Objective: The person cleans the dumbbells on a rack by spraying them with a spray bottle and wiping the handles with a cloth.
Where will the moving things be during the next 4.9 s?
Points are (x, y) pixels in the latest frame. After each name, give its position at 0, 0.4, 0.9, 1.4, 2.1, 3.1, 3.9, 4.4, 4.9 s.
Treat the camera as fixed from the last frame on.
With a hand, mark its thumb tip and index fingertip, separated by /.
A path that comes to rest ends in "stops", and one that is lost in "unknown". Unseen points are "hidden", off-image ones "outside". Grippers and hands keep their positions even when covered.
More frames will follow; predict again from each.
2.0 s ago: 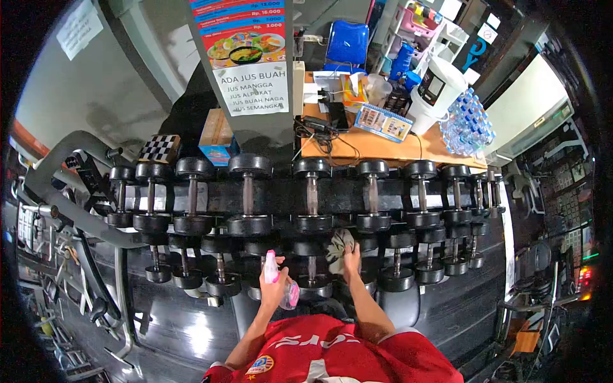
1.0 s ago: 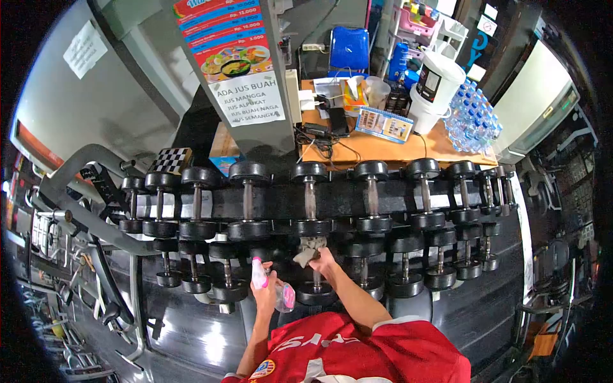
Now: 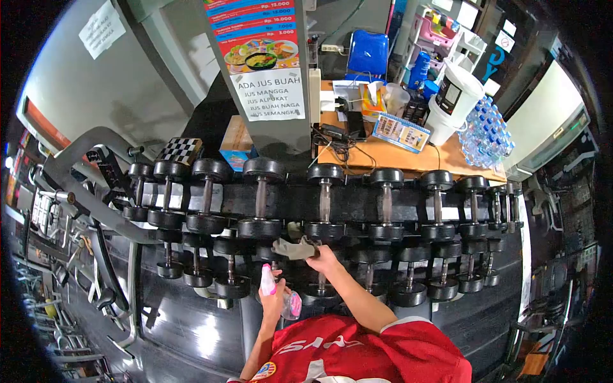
pink and white spray bottle: (283, 296) (290, 293) (297, 289) (303, 307) (313, 294) (296, 313) (303, 309) stops
grey-green cloth: (294, 248) (336, 251) (384, 256) (366, 271) (359, 288) (317, 253) (345, 265) (350, 252) (341, 253)
left hand: (283, 281)/(267, 264) (296, 280)/(293, 274) (308, 286)/(299, 276) (314, 302)/(309, 291) (328, 283)/(322, 282) (305, 303)/(301, 301) (314, 301)/(310, 301) (312, 301)/(307, 301) (312, 308)/(307, 306)
right hand: (313, 243)/(306, 237) (353, 249)/(344, 241) (403, 256)/(389, 238) (392, 267)/(378, 253) (376, 283)/(362, 275) (304, 268)/(298, 265) (339, 246)/(340, 241) (342, 242)/(344, 247) (348, 246)/(351, 248)

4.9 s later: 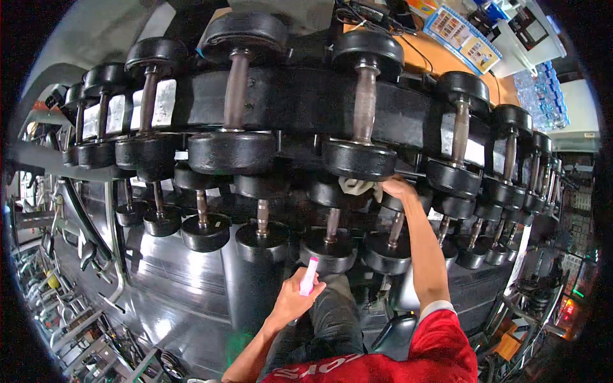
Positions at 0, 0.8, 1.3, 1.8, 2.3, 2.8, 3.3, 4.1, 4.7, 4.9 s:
pink and white spray bottle: (306, 282) (305, 290) (292, 291) (286, 296) (293, 298) (307, 295) (312, 296) (303, 299) (295, 297) (297, 298)
grey-green cloth: (360, 187) (349, 196) (350, 213) (302, 225) (341, 225) (392, 250) (335, 217) (332, 233) (329, 237) (330, 240)
left hand: (321, 283)/(313, 279) (321, 295)/(313, 287) (307, 297)/(300, 289) (302, 301)/(295, 293) (307, 300)/(302, 293) (323, 291)/(315, 287) (325, 298)/(318, 294) (316, 301)/(310, 297) (308, 299)/(302, 296) (311, 300)/(304, 296)
right hand: (372, 178)/(375, 181) (361, 219)/(346, 206) (363, 206)/(358, 200) (319, 215)/(311, 207) (362, 218)/(353, 209) (413, 253)/(408, 239) (338, 233)/(331, 219) (325, 248)/(319, 239) (299, 235)/(302, 225) (310, 241)/(309, 231)

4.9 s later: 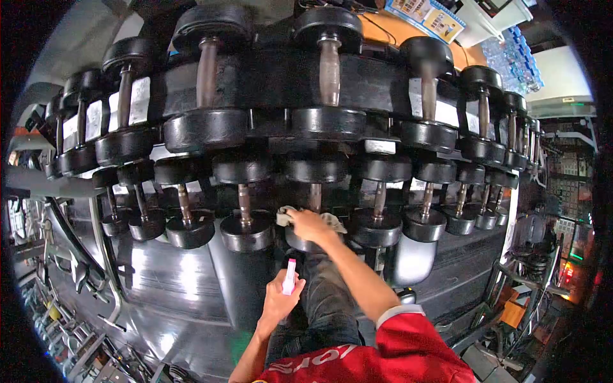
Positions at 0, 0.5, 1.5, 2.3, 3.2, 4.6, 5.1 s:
pink and white spray bottle: (288, 281) (277, 279) (274, 286) (292, 307) (301, 315) (286, 325) (289, 328)
grey-green cloth: (314, 219) (329, 205) (334, 224) (290, 227) (343, 235) (329, 264) (321, 260)
left hand: (303, 281)/(296, 278) (291, 280)/(284, 276) (287, 284)/(281, 281) (304, 305)/(297, 305) (313, 311)/(307, 308) (298, 325)/(292, 321) (299, 327)/(294, 323)
right hand: (295, 222)/(292, 213) (329, 219)/(325, 212) (343, 239)/(334, 228) (286, 248)/(282, 239) (340, 243)/(344, 231) (347, 267)/(340, 258) (335, 254)/(328, 243)

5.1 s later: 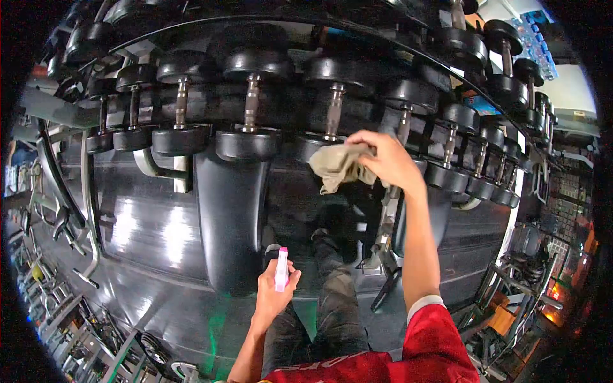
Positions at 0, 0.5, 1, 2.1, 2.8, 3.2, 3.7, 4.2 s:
pink and white spray bottle: (282, 273) (283, 272) (278, 274) (281, 281) (279, 284) (300, 309) (388, 381) (458, 375)
grey-green cloth: (341, 166) (331, 155) (318, 184) (317, 181) (296, 169) (376, 200) (480, 286) (513, 287)
left hand: (297, 272)/(289, 267) (298, 272)/(290, 266) (293, 274)/(287, 269) (296, 278)/(289, 273) (294, 284)/(289, 278) (322, 305)/(314, 290) (404, 376)/(406, 365) (466, 367)/(484, 351)
right hand: (360, 157)/(352, 142) (339, 158)/(346, 134) (335, 182)/(332, 177) (339, 180)/(334, 173) (316, 168)/(314, 161) (387, 212)/(378, 200) (500, 285)/(493, 273) (528, 288)/(521, 273)

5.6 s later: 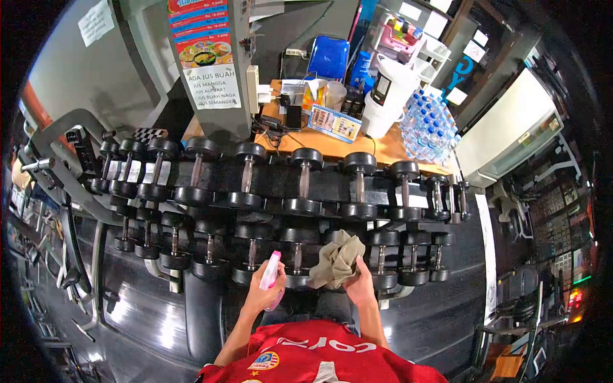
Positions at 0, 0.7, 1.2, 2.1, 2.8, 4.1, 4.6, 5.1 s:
pink and white spray bottle: (271, 279) (305, 206) (294, 181) (305, 199) (305, 196) (304, 199) (300, 212) (296, 216)
grey-green cloth: (336, 259) (365, 205) (342, 206) (299, 151) (324, 149) (333, 183) (314, 173) (288, 167)
left hand: (286, 276)/(283, 268) (316, 194)/(310, 193) (308, 166)/(305, 169) (311, 200)/(306, 196) (311, 197)/(307, 192) (309, 201)/(306, 195) (305, 212)/(305, 203) (303, 215)/(301, 205)
right hand: (359, 257)/(347, 249) (378, 200)/(366, 200) (359, 199)/(350, 198) (282, 163)/(283, 161) (327, 150)/(328, 147) (339, 182)/(336, 178) (323, 163)/(319, 161) (297, 166)/(292, 161)

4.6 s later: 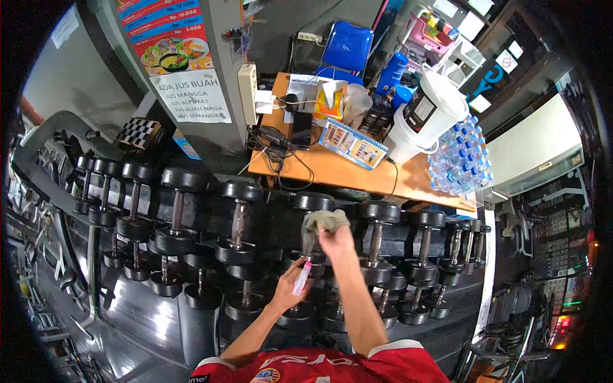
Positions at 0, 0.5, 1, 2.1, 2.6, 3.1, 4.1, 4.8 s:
pink and white spray bottle: (302, 281) (297, 282) (288, 282) (288, 301) (288, 305) (292, 308) (296, 304) (288, 313)
grey-green cloth: (323, 227) (290, 212) (364, 232) (328, 250) (304, 241) (298, 244) (321, 248) (287, 253)
left hand: (308, 280)/(308, 271) (304, 281)/(303, 269) (301, 280)/(299, 275) (302, 296)/(298, 293) (302, 298)/(298, 296) (299, 294)/(298, 286) (305, 291)/(301, 277) (294, 300)/(290, 284)
right hand: (336, 212)/(330, 211) (302, 210)/(296, 204) (375, 238)/(368, 229) (330, 244)/(331, 239) (309, 255)/(303, 248) (282, 252)/(283, 248) (328, 256)/(327, 252) (295, 262)/(290, 256)

